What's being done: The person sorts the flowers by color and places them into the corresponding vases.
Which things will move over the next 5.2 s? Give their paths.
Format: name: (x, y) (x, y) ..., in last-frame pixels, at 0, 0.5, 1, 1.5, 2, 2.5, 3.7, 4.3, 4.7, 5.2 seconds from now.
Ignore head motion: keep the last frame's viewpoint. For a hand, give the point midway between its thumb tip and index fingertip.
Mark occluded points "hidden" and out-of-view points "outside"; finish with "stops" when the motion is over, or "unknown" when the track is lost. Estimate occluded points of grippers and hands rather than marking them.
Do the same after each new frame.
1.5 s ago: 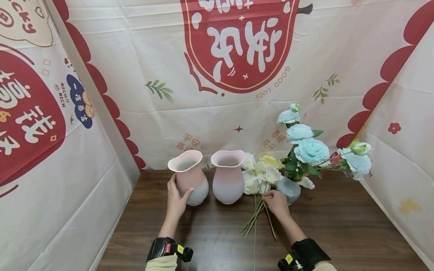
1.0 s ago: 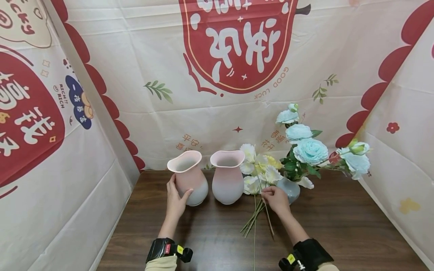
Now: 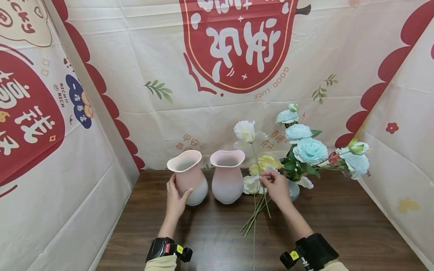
white artificial flower: (245, 134) (248, 121) (248, 105) (245, 85) (242, 75) (228, 78) (215, 146) stops
right hand: (268, 177) (268, 168) (265, 157) (257, 144) (249, 136) (237, 133) (246, 145) (255, 149) (259, 157) (265, 170)

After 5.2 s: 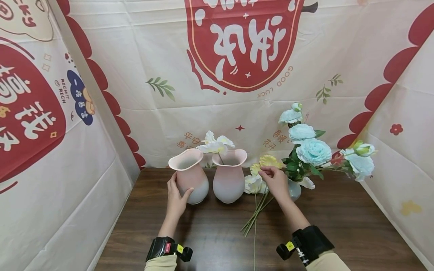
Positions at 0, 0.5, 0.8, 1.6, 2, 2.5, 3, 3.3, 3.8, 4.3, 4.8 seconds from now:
white artificial flower: (273, 174) (273, 174) (273, 174) (273, 174) (273, 174) (273, 174) (273, 175) (273, 175) (274, 174) (274, 171) (271, 165)
right hand: (267, 169) (271, 180) (272, 184) (272, 197) (272, 200) (271, 201) (271, 203) (270, 203) (271, 202) (272, 199) (269, 195)

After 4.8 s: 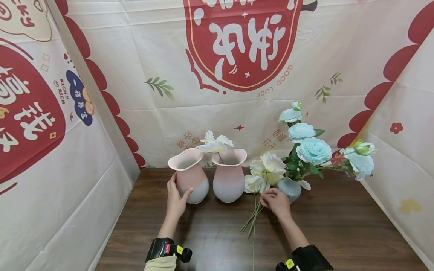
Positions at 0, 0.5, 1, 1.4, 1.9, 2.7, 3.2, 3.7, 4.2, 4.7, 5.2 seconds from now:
white artificial flower: (271, 164) (271, 157) (270, 150) (270, 144) (272, 140) (274, 126) (279, 121) (283, 115) (285, 106) (286, 101) (289, 97)
right hand: (269, 194) (269, 189) (267, 183) (265, 178) (266, 173) (268, 163) (269, 159) (271, 155) (270, 147) (270, 144) (270, 141)

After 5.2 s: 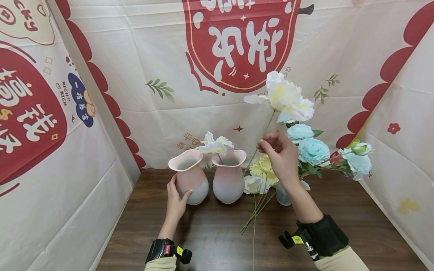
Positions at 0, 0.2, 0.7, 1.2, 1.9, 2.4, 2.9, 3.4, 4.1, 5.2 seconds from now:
white artificial flower: (287, 98) (288, 97) (285, 94) (282, 92) (269, 93) (253, 115) (234, 158) stops
right hand: (268, 141) (268, 140) (265, 136) (262, 132) (255, 133) (252, 140) (258, 155) (262, 158) (264, 167) (266, 182)

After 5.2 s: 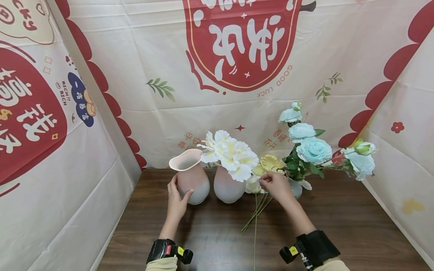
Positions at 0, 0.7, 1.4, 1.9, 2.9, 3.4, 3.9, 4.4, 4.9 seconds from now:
yellow artificial flower: (271, 163) (271, 163) (271, 163) (271, 163) (270, 164) (270, 164) (267, 161) (268, 161) (268, 151)
right hand: (267, 181) (271, 190) (272, 198) (269, 202) (270, 201) (271, 201) (270, 199) (270, 194) (270, 186)

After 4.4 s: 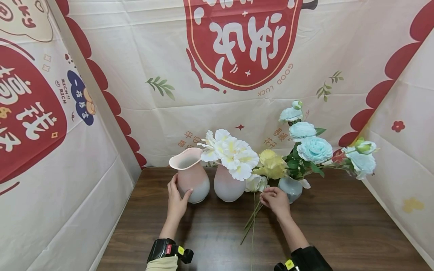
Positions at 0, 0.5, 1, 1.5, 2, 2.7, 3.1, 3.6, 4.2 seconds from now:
yellow artificial flower: (271, 160) (271, 149) (271, 135) (273, 127) (268, 125) (248, 139) (239, 146) (224, 152) (212, 144)
right hand: (270, 193) (270, 185) (270, 175) (269, 170) (264, 172) (248, 183) (241, 186) (231, 188) (221, 175)

